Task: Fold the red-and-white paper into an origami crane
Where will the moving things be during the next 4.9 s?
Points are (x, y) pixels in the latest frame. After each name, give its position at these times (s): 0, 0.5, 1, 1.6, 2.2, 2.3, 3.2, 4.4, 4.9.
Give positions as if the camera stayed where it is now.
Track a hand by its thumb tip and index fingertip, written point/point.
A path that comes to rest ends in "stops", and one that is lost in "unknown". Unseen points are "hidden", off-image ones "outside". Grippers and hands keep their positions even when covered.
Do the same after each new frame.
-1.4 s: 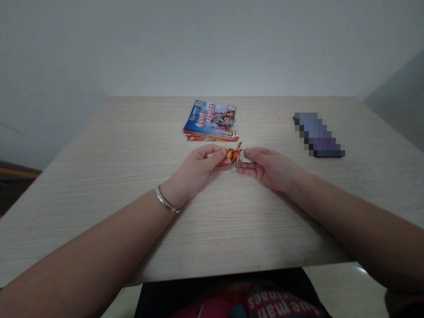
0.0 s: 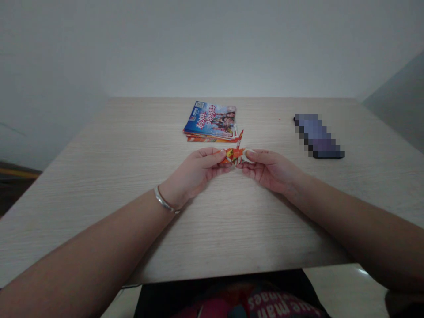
red-and-white origami crane: (235, 155) (235, 156) (238, 155) (237, 154) (236, 155) (237, 156) (243, 148) (260, 132) (262, 117)
left hand: (230, 153)/(231, 156) (229, 153)/(230, 156) (229, 152)/(232, 153) (228, 151)/(232, 152) (224, 150)/(232, 150) (225, 152)/(232, 149) (228, 147)/(230, 142) (221, 148)/(223, 144) (217, 146)/(221, 144)
right hand: (241, 154)/(240, 153) (242, 155)/(238, 152) (243, 153)/(239, 151) (242, 153)/(239, 149) (244, 152)/(240, 151) (246, 152)/(243, 151) (252, 141)/(251, 145) (263, 133)/(265, 135) (266, 120)/(269, 122)

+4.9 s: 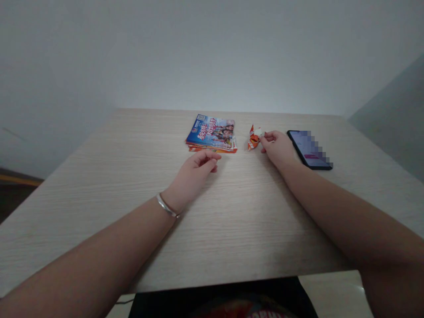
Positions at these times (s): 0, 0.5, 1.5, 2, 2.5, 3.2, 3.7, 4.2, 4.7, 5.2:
blue and red-orange flyer sheet: (211, 131) (211, 131) (212, 135) (214, 152) (225, 162) (233, 185) stops
left hand: (217, 162)/(220, 160) (212, 160)/(213, 158) (200, 157)/(202, 155) (214, 166)/(212, 165) (228, 162)/(226, 158) (221, 178)/(224, 165) (223, 180)/(230, 174) (223, 179)/(230, 174) (225, 182)/(229, 173) (227, 193)/(227, 170)
right hand: (260, 138)/(262, 139) (245, 147)/(243, 146) (228, 145)/(229, 146) (239, 165)/(234, 162) (256, 168)/(254, 167) (255, 172)/(258, 163) (262, 140)/(263, 138) (260, 137)/(261, 140) (261, 154)/(264, 154) (250, 216)/(237, 169)

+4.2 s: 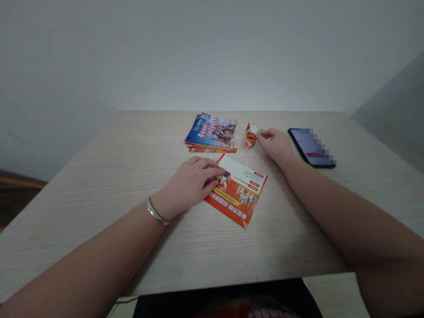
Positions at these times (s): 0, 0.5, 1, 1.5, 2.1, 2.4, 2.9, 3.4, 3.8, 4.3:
blue and red-orange flyer sheet: (233, 186) (232, 187) (231, 186) (231, 186) (232, 184) (232, 184) (229, 185) (226, 186) (222, 194) (225, 187)
left hand: (218, 180)/(225, 174) (219, 183)/(224, 173) (222, 194)/(222, 170) (223, 222)/(223, 173) (221, 192)/(220, 173) (221, 193)/(223, 173) (223, 191)/(223, 171) (216, 179)/(215, 162) (213, 180)/(213, 164) (219, 173)/(219, 173)
right hand: (256, 136)/(258, 139) (257, 154)/(260, 154) (245, 218)/(233, 169) (241, 207)/(233, 171) (245, 212)/(231, 169) (246, 205)/(235, 184) (247, 205)/(232, 184) (242, 205)/(231, 197) (247, 193)/(243, 197) (241, 180)/(252, 187)

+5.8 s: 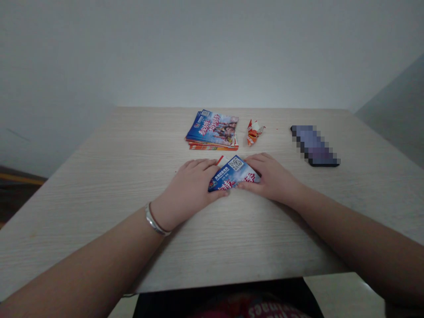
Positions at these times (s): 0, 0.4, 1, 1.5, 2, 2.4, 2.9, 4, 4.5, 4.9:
blue and red-orange flyer sheet: (234, 176) (232, 172) (232, 175) (221, 182) (230, 183) (230, 183) (231, 183) (228, 180) (225, 184) (226, 184)
left hand: (228, 191)/(221, 167) (222, 182)/(221, 171) (216, 160)/(217, 172) (216, 175)/(218, 154) (226, 175)/(230, 166) (221, 173)/(229, 168) (220, 172)/(230, 163) (219, 169)/(225, 159) (219, 171)/(220, 168) (222, 171)/(223, 166)
right hand: (235, 186)/(239, 170) (246, 182)/(250, 183) (249, 191)/(251, 188) (243, 189)/(249, 197) (236, 175)/(242, 178) (235, 173)/(236, 167) (236, 170)/(238, 173) (236, 173)/(236, 177) (236, 174)/(235, 182) (236, 173)/(227, 175)

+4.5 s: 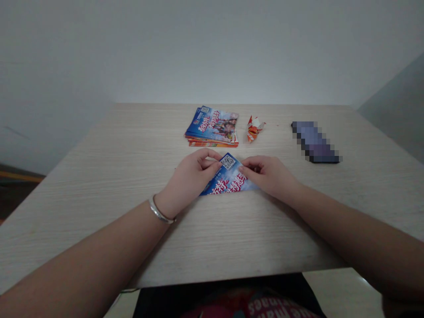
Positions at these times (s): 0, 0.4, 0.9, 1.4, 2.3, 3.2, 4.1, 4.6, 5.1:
blue and red-orange flyer sheet: (228, 178) (229, 178) (235, 182) (242, 177) (241, 173) (245, 167) (243, 166) (239, 165) (232, 161)
left hand: (222, 166)/(222, 162) (224, 166)/(226, 161) (228, 169)/(231, 165) (229, 171)/(234, 158) (225, 169)/(231, 157) (243, 206)/(242, 173) (234, 202)/(242, 179) (235, 203)/(242, 178) (233, 198)/(235, 173)
right hand: (239, 169)/(238, 177) (239, 168)/(229, 170) (235, 164)/(236, 169) (240, 159)/(241, 163) (240, 155)/(242, 160) (240, 151)/(241, 155) (241, 152)/(239, 150) (250, 181)/(242, 181) (247, 174)/(243, 175)

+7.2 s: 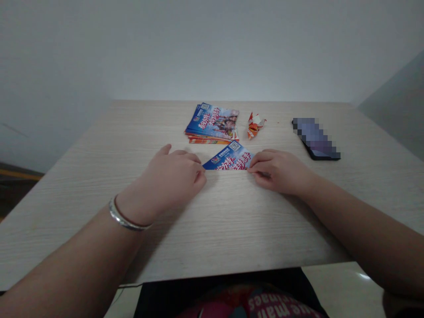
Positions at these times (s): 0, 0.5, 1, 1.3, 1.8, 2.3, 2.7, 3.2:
blue and red-orange flyer sheet: (233, 159) (233, 159) (235, 158) (239, 156) (242, 176) (242, 173) (241, 172) (233, 164)
left hand: (203, 173)/(197, 177) (204, 165)/(200, 166) (213, 169)/(211, 163) (217, 169)/(219, 169) (219, 176)/(229, 168) (218, 187)/(231, 174) (221, 182)/(226, 177) (228, 181)/(228, 174)
right hand: (254, 173)/(253, 177) (255, 173)/(253, 176) (251, 167)/(250, 150) (257, 160)/(250, 145) (256, 175)/(257, 180) (263, 166)/(247, 166) (267, 165)/(254, 173) (244, 183)/(240, 182)

